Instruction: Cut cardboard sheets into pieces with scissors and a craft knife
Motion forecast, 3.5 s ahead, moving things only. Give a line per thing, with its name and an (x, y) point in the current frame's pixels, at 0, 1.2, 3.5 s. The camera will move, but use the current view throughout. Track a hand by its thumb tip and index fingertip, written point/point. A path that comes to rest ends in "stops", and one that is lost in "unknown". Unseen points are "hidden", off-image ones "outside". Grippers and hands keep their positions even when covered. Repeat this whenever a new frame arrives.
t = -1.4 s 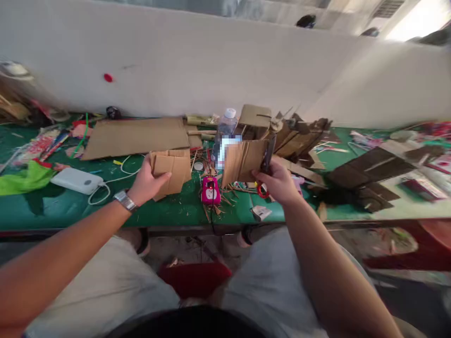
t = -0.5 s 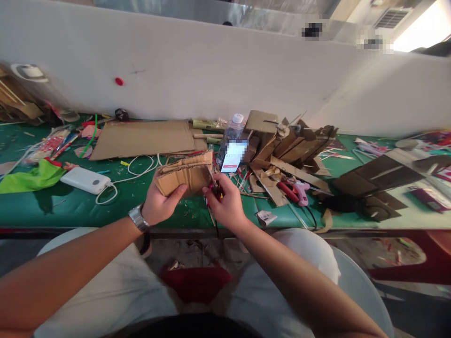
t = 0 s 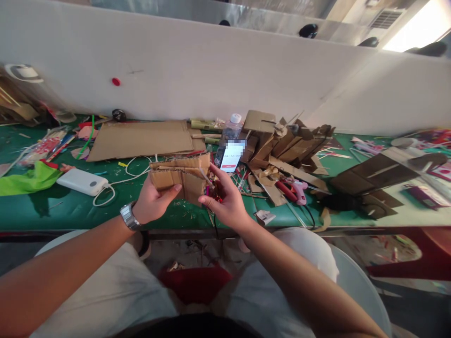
stack of small cardboard pieces: (180, 177) (186, 193) (298, 176)
red and yellow scissors: (215, 187) (204, 189) (326, 176)
left hand: (184, 184)/(181, 173) (190, 194)/(179, 180) (158, 148)/(158, 144)
right hand: (198, 198)/(207, 166) (205, 193)/(197, 176) (313, 176)/(319, 174)

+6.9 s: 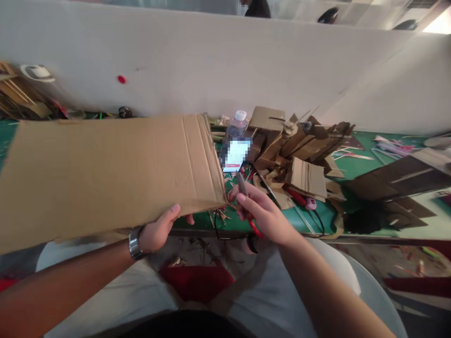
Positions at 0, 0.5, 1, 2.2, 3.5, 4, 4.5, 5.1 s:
red and yellow scissors: (246, 199) (219, 214) (219, 209) (216, 206) (225, 199) (232, 216) (236, 215) (230, 223)
large cardboard sheet: (113, 177) (123, 173) (130, 165) (134, 162) (127, 170) (138, 163) (141, 165) (127, 160)
left hand: (178, 202)/(188, 223) (183, 214)/(191, 231) (181, 211)/(191, 229) (181, 212)/(189, 229) (168, 189)/(173, 193) (176, 204)/(185, 211) (175, 202)/(184, 214) (181, 207)/(186, 227)
right hand: (234, 194)/(235, 201) (231, 233)/(215, 210) (232, 218)/(211, 204) (226, 215)/(208, 202) (219, 206)/(219, 186) (214, 202)/(219, 192) (215, 202)/(223, 186) (206, 208)/(213, 191)

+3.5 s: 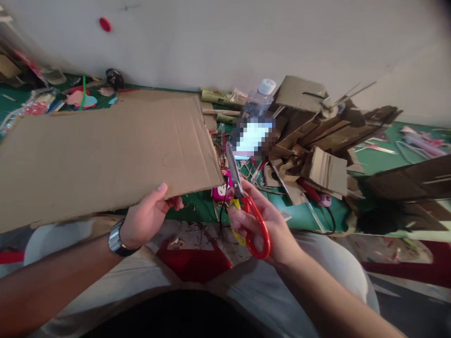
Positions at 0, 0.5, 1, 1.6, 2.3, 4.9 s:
red and yellow scissors: (242, 200) (249, 221) (252, 218) (243, 226) (234, 230) (242, 232)
large cardboard sheet: (113, 157) (127, 148) (132, 151) (113, 143) (93, 144) (104, 143)
left hand: (168, 182)/(175, 186) (179, 199)/(189, 206) (177, 197)/(187, 209) (184, 203)/(189, 223) (185, 208)/(180, 202) (178, 199)/(181, 198)
right hand: (235, 211)/(232, 181) (229, 206)/(231, 188) (228, 203)/(236, 180) (215, 208)/(223, 186) (209, 210)/(215, 189) (219, 218)/(223, 197)

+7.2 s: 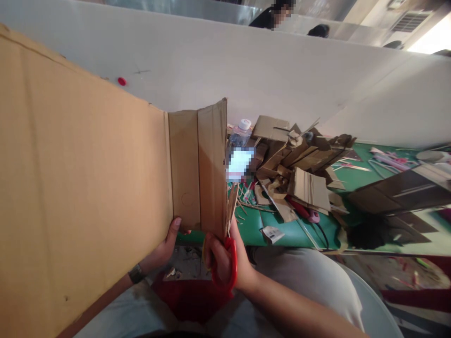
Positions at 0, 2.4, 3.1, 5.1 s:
red and yellow scissors: (227, 247) (242, 215) (200, 246) (198, 246)
large cardboard sheet: (106, 178) hidden (100, 192) (113, 194)
right hand: (206, 229)/(215, 206) (219, 214)/(229, 189) (182, 267)/(190, 235) (184, 243)/(191, 257)

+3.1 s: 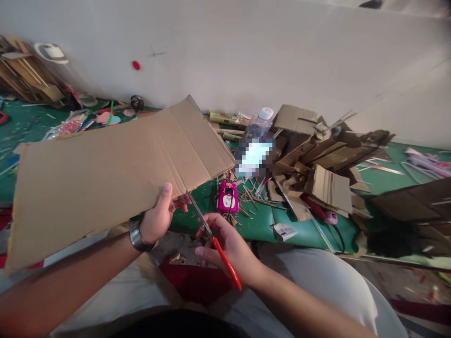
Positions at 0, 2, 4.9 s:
red and yellow scissors: (211, 237) (210, 236) (198, 228)
large cardboard sheet: (116, 176) (128, 180) hidden
left hand: (168, 181)/(186, 203) (184, 200)/(190, 211) unknown
right hand: (193, 255)/(201, 225) (197, 233)/(202, 247) (180, 256)/(184, 229)

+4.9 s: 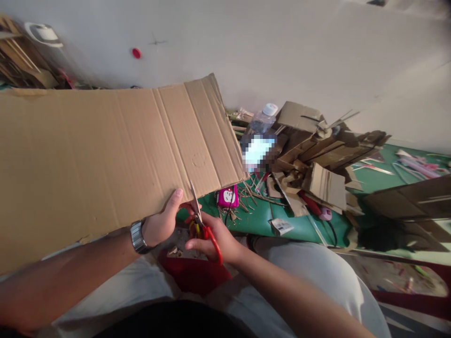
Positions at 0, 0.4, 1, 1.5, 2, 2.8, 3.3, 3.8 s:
red and yellow scissors: (200, 222) (197, 233) (199, 227) (203, 222) stops
large cardboard sheet: hidden (150, 138) (129, 156) (119, 168) (123, 160) (138, 161) (132, 165) (133, 167)
right hand: (183, 248)/(186, 223) (174, 270)/(179, 224) (195, 238)/(191, 220) (203, 232)/(192, 219) (203, 229)/(193, 221) (204, 230)/(193, 223) (202, 227)/(192, 219) (201, 227)/(191, 217)

